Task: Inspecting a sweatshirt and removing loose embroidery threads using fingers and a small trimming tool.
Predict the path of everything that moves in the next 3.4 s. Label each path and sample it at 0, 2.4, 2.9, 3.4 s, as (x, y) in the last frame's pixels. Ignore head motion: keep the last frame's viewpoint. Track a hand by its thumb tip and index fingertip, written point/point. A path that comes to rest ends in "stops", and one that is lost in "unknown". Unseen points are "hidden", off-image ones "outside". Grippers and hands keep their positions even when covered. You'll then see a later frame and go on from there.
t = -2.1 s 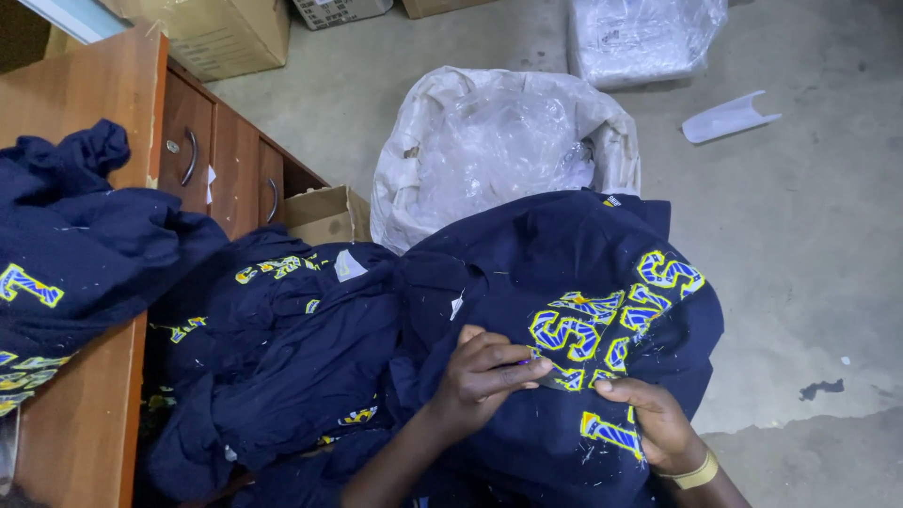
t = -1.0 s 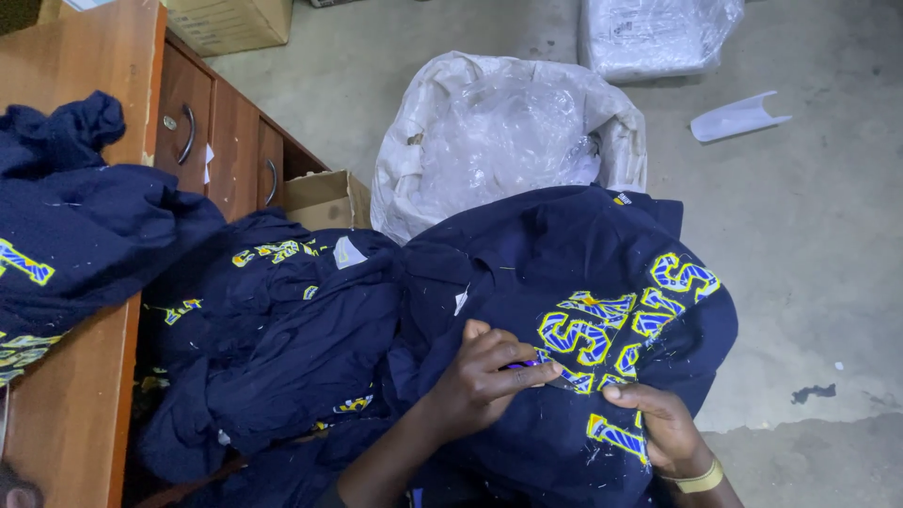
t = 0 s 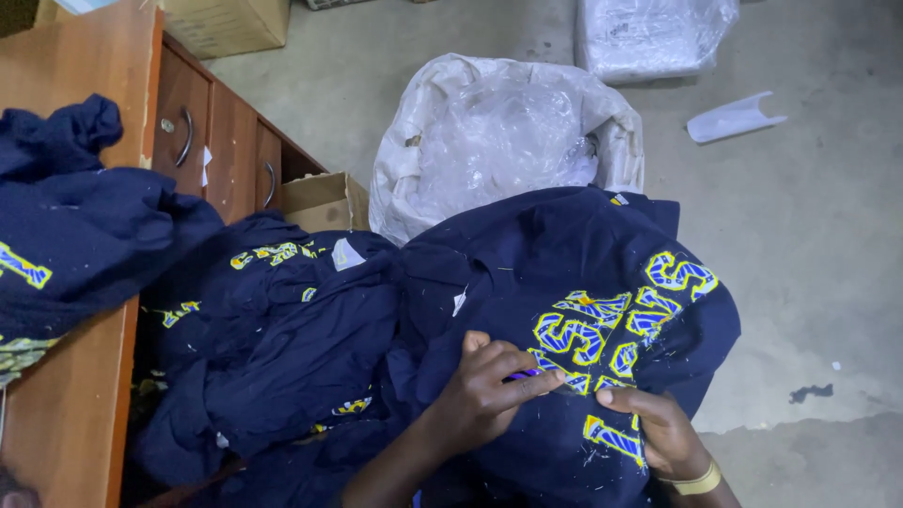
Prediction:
left hand: (529, 377)/(561, 380) (537, 384)/(546, 365) (540, 365)/(558, 372) (548, 381)/(556, 369)

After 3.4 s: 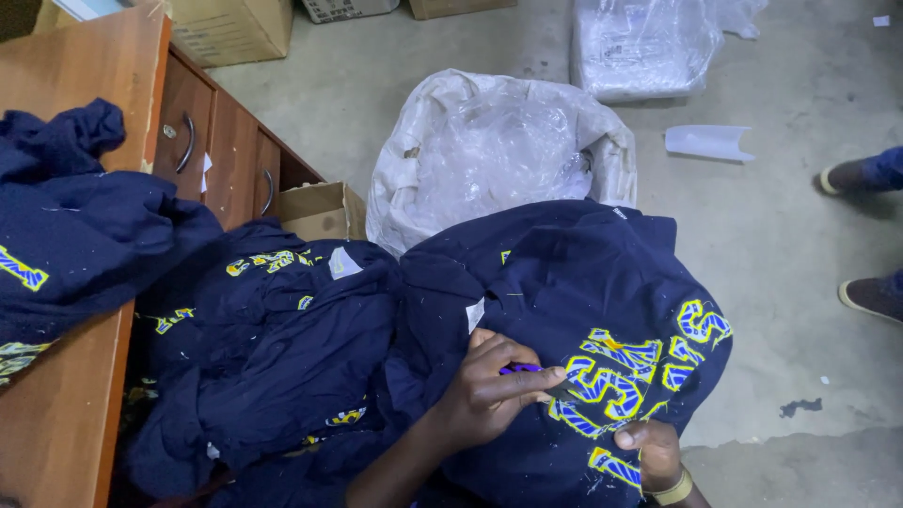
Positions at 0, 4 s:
small purple thread snips: (531, 370) (539, 402)
left hand: (552, 389)/(561, 376) (534, 400)/(542, 390)
right hand: outside/(610, 466) (640, 416)/(630, 376)

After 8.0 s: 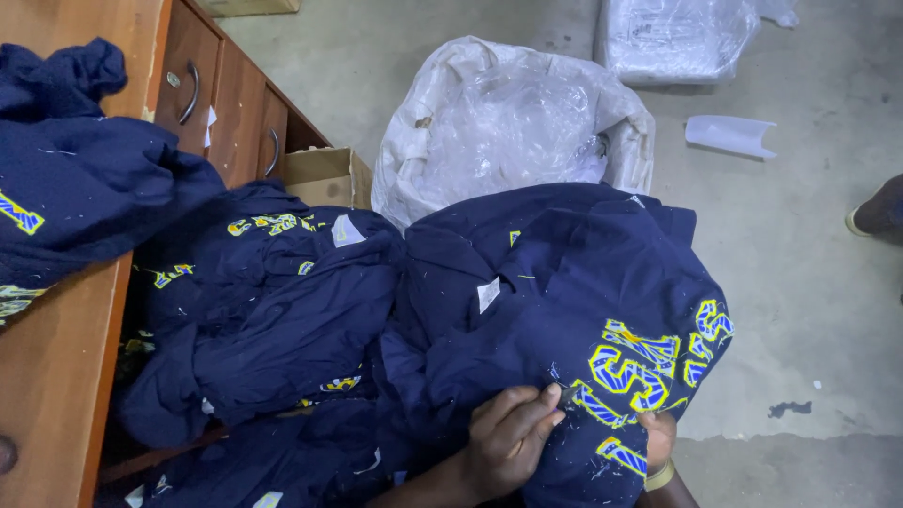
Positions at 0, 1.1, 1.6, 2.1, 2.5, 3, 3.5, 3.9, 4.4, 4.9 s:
navy sweatshirt with embroidered letters: (571, 336) (593, 345) (579, 334) (585, 321) (582, 320) (580, 323) (585, 327) (584, 328) (607, 330) (604, 331)
small purple thread snips: (555, 399) (620, 440) (582, 390) (558, 344) (556, 345) (558, 346) (553, 358) (551, 363) (565, 371) (571, 372)
left hand: (560, 412)/(555, 392) (618, 444)/(631, 423) (587, 393)/(597, 370) (566, 354)/(587, 343) (576, 356)/(592, 337) (570, 353)/(589, 345) (572, 376)/(588, 356) (570, 378)/(586, 362) (584, 389)/(603, 369) (583, 388)/(600, 370)
right hand: outside/(576, 479) (675, 438)/(668, 398) (643, 372)/(616, 339) (628, 353)/(613, 336) (628, 356)/(614, 333) (630, 358)/(621, 332) (634, 375)/(622, 344) (631, 362)/(615, 335) (661, 376)/(657, 338) (657, 373)/(654, 338)

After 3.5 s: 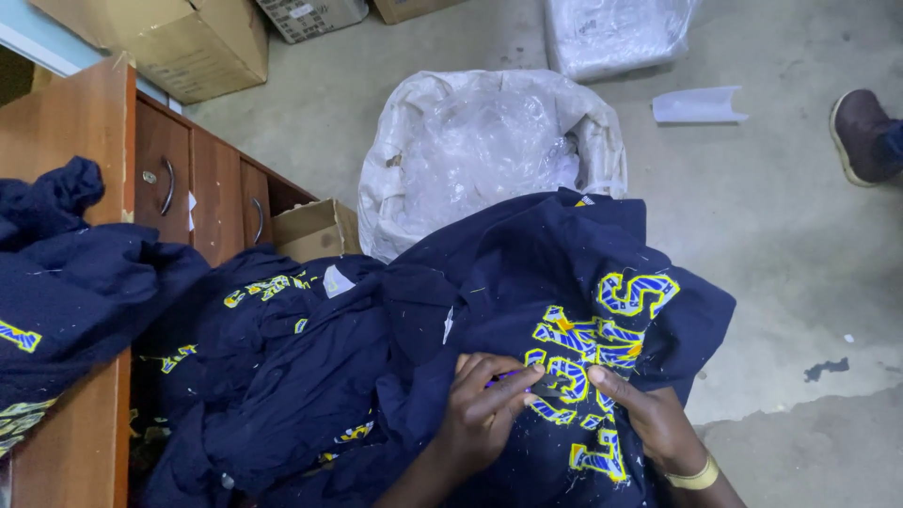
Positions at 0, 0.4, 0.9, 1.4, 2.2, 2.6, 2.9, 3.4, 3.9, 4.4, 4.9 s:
small purple thread snips: (511, 377) (511, 381) (519, 389) (526, 388) (523, 375) (549, 385) (552, 386) (547, 386) (508, 372) (520, 368) (527, 374)
right hand: (603, 375)/(591, 345) (595, 364)/(581, 338) (617, 374)/(616, 334) (614, 372)/(614, 334) (596, 377)/(603, 335) (607, 388)/(604, 343) (603, 388)/(601, 347) (604, 387)/(602, 345) (615, 380)/(613, 343) (608, 381)/(605, 341) (603, 380)/(602, 340)

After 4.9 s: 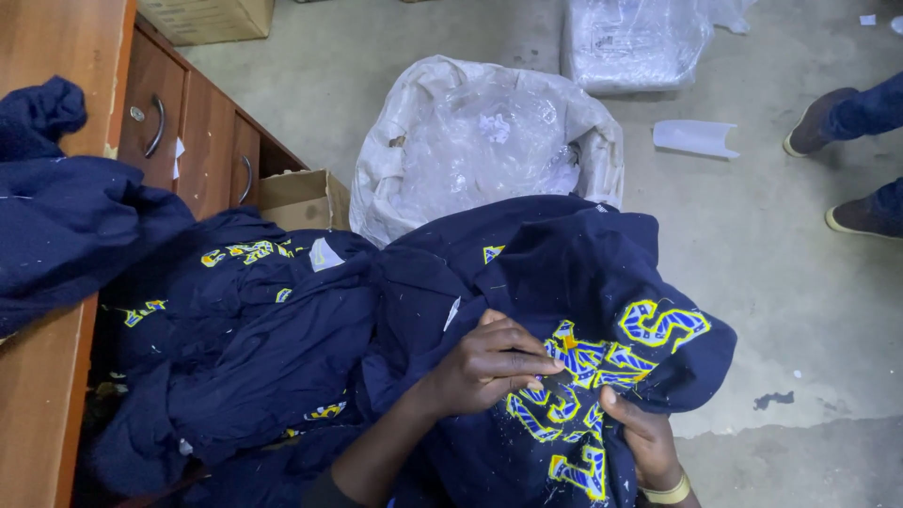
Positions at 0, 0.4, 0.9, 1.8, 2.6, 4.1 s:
small purple thread snips: (543, 373) (545, 377) (541, 363) (550, 371) (527, 373) (531, 401)
left hand: (543, 385)/(559, 368) (547, 381)/(559, 375) (546, 376)/(560, 366) (548, 380)/(559, 365) (532, 376)/(542, 354) (541, 407)/(550, 392)
right hand: (605, 387)/(605, 349) (606, 385)/(605, 344) (606, 390)/(601, 350) (606, 390)/(602, 350) (619, 390)/(611, 355) (628, 395)/(610, 354)

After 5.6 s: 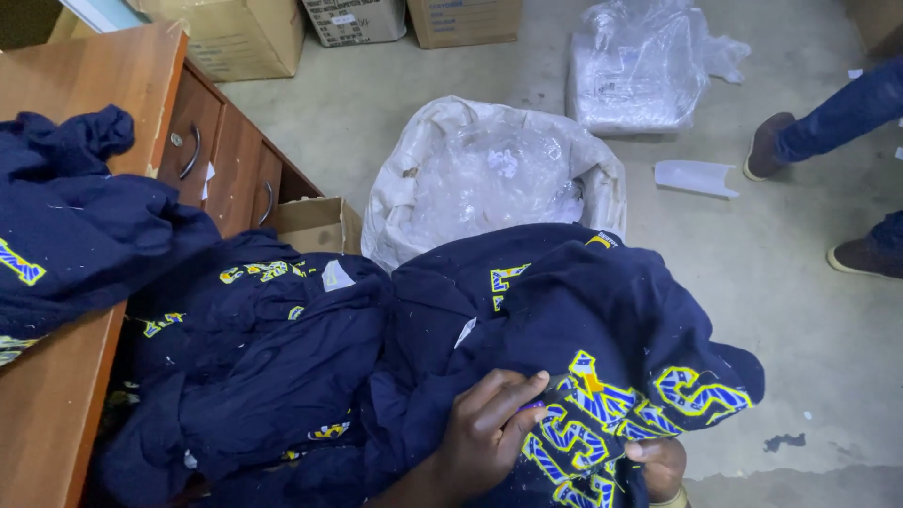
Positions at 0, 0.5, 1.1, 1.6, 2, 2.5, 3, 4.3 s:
navy sweatshirt with embroidered letters: (578, 356) (577, 355) (575, 356) (562, 363) (552, 361) (551, 349) (552, 347) (565, 347)
small purple thread snips: (542, 399) (549, 387) (536, 382) (591, 461) (576, 434) (586, 413) (584, 407) (586, 395)
left hand: (542, 406)/(544, 376) (543, 397)/(548, 378) (538, 384)/(545, 360) (586, 466)/(623, 454) (593, 449)/(606, 404) (590, 414)/(593, 363) (600, 412)/(598, 372) (595, 402)/(612, 370)
right hand: (632, 438)/(598, 385) (633, 432)/(595, 381) (631, 437)/(601, 381) (686, 371)/(681, 342) (652, 375)/(640, 342) (665, 371)/(648, 339) (667, 378)/(646, 344) (662, 389)/(651, 351)

